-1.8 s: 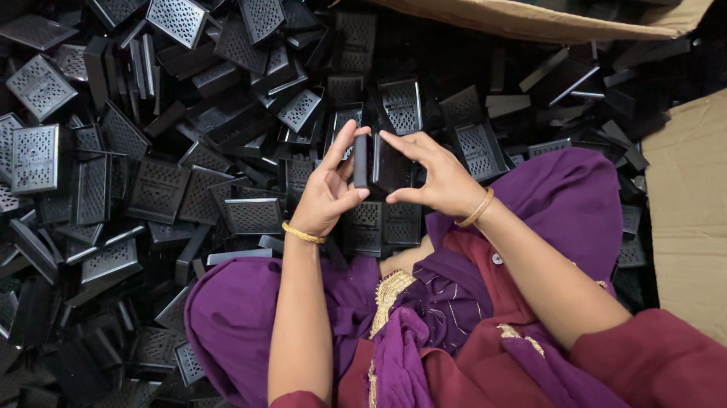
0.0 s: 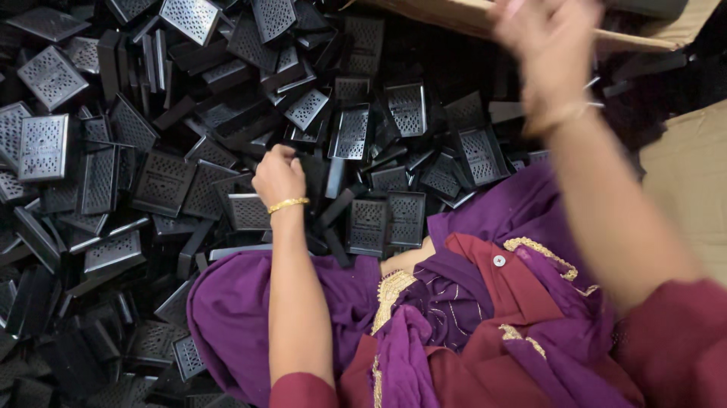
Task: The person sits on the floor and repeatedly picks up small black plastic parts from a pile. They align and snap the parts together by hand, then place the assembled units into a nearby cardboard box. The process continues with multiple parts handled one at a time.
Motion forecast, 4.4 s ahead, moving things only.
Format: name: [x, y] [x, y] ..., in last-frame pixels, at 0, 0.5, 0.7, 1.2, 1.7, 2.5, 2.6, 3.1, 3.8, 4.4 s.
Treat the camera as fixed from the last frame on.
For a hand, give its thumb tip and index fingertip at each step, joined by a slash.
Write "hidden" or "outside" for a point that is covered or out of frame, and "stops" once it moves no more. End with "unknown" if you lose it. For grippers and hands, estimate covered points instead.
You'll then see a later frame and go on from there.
black perforated plastic case half: [445, 176] [451, 173] [630, 217] hidden hidden hidden hidden hidden hidden hidden
left hand: [296, 156]/[289, 148] [372, 162]/[373, 143] [299, 140]/[306, 129] [314, 160]/[321, 154] [302, 176]/[312, 173] [567, 258]/[577, 253] [600, 305]/[614, 297] [570, 263]/[621, 255] [507, 159]/[541, 117] [372, 159]/[382, 110]
right hand: outside [475, 160]/[460, 127] [663, 211]/[653, 176] outside outside [558, 343]/[617, 316] [559, 330]/[606, 308] [571, 291]/[592, 280] [549, 161]/[548, 129] [538, 167]/[532, 131]

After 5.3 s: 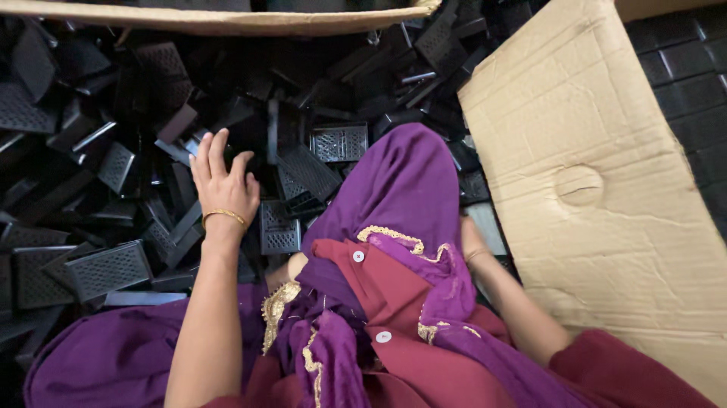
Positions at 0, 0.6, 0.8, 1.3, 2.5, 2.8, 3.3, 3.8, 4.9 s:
black perforated plastic case half: hidden [512, 271] [504, 275] [300, 189] [300, 189] [300, 189] [300, 189] hidden hidden
black perforated plastic case half: hidden hidden hidden hidden [503, 295] [490, 233] [403, 220] [290, 240] [172, 254]
black perforated plastic case half: hidden hidden hidden hidden [537, 329] [513, 305] [531, 198] [309, 153] hidden
left hand: [249, 178]/[249, 156] [238, 182]/[230, 149] [233, 185]/[226, 155] [249, 173]/[237, 144] [496, 294]/[505, 278] [475, 229]/[486, 208] [409, 206]/[430, 206] [294, 229]/[312, 216] [113, 266]/[134, 230]
right hand: [445, 227]/[445, 214] [499, 243]/[491, 222] [517, 292]/[497, 245] [450, 248]/[462, 209] [517, 308]/[516, 292] [500, 304]/[506, 282] [530, 192]/[528, 167] [333, 148]/[319, 123] [300, 200]/[287, 190]

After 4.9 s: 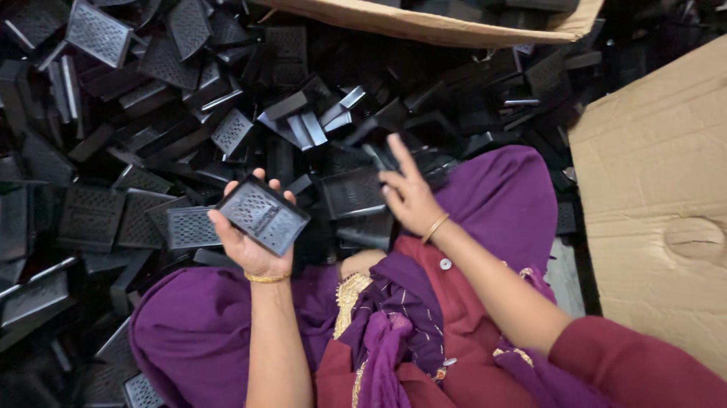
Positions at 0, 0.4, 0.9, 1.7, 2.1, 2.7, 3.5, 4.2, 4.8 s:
black perforated plastic case half: [264, 215] [255, 220] [275, 213] [274, 219] [355, 228] [363, 217] [381, 213] [388, 217] [398, 215]
black perforated plastic case half: hidden hidden hidden [440, 150] [442, 198] [384, 212] [394, 213] [396, 216] [403, 212]
left hand: [211, 215]/[235, 184] [193, 224]/[218, 184] [217, 207]/[246, 171] [214, 213]/[249, 178] [354, 220]/[344, 171] [323, 183]/[356, 153] [359, 183]/[384, 145] [369, 179]/[395, 158] [365, 175]/[377, 160]
right hand: [385, 189]/[377, 176] [424, 167]/[417, 158] [518, 123]/[494, 82] [461, 160]/[449, 137] [437, 174]/[431, 138] [386, 213]/[396, 158] [387, 221]/[398, 172] [391, 216]/[392, 175] [396, 205]/[395, 175]

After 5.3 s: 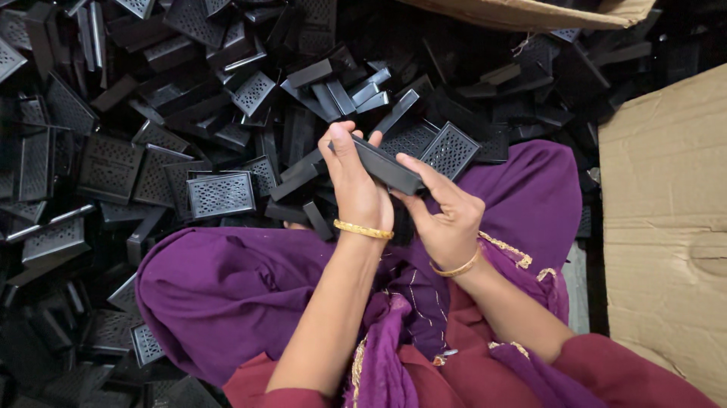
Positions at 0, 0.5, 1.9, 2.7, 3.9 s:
black perforated plastic case half: hidden hidden [344, 150] [366, 185] hidden
black perforated plastic case half: [448, 153] [448, 153] [368, 166] [380, 181] hidden
left hand: [331, 135]/[350, 128] [350, 178]/[335, 139] [323, 130]/[340, 107] [335, 144]/[363, 114] [321, 189]/[312, 150]
right hand: [398, 186]/[407, 154] outside [363, 189]/[377, 122] [368, 185]/[379, 141] unknown

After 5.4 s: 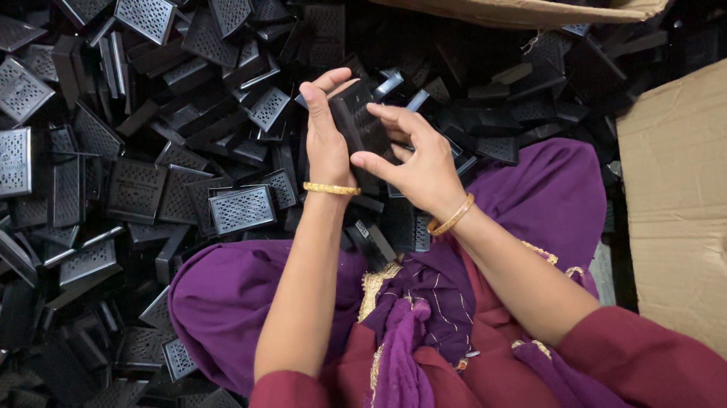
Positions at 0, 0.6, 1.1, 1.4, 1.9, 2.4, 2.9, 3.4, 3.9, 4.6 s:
black perforated plastic case half: [351, 134] [332, 147] hidden hidden hidden hidden hidden hidden hidden hidden
black perforated plastic case half: [366, 127] [338, 145] hidden hidden hidden hidden hidden hidden hidden hidden
black perforated plastic case half: hidden hidden [333, 175] [327, 154] [292, 135] [334, 161] [342, 161] [359, 165] [363, 171] [382, 180]
black perforated plastic case half: hidden hidden hidden hidden hidden [360, 153] [361, 163] [370, 159] [373, 167] [390, 179]
left hand: [303, 89]/[348, 76] [247, 96]/[302, 117] [347, 179]/[330, 155] [320, 151]/[313, 137] [270, 137]/[272, 115] [312, 133]/[328, 119] [298, 136]/[329, 117] [326, 134]/[352, 103] [329, 144]/[356, 112] [361, 148]/[381, 133]
right hand: [360, 161]/[374, 108] [353, 181]/[363, 151] unknown

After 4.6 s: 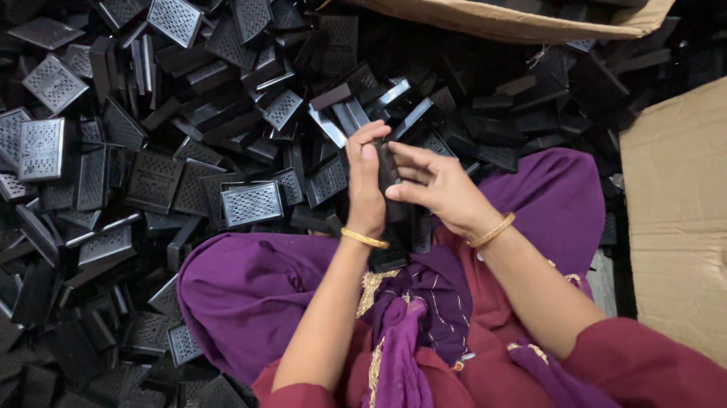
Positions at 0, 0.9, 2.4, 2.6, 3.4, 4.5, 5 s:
black perforated plastic case half: hidden [337, 119] [379, 163] [381, 163] [384, 200] [395, 179] [405, 175]
black perforated plastic case half: hidden [428, 153] [396, 148] [395, 155] [392, 196] [399, 171] [410, 166]
left hand: [363, 147]/[384, 134] [344, 122]/[318, 101] [354, 126]/[380, 102] [357, 126]/[385, 103] [355, 129]/[384, 161] [342, 125]/[362, 148] [351, 127]/[366, 155]
right hand: [392, 194]/[387, 148] outside/[471, 3] [388, 169]/[411, 114] [386, 176]/[409, 122] [402, 208]/[384, 173] [415, 198]/[414, 178] [422, 191]/[419, 176]

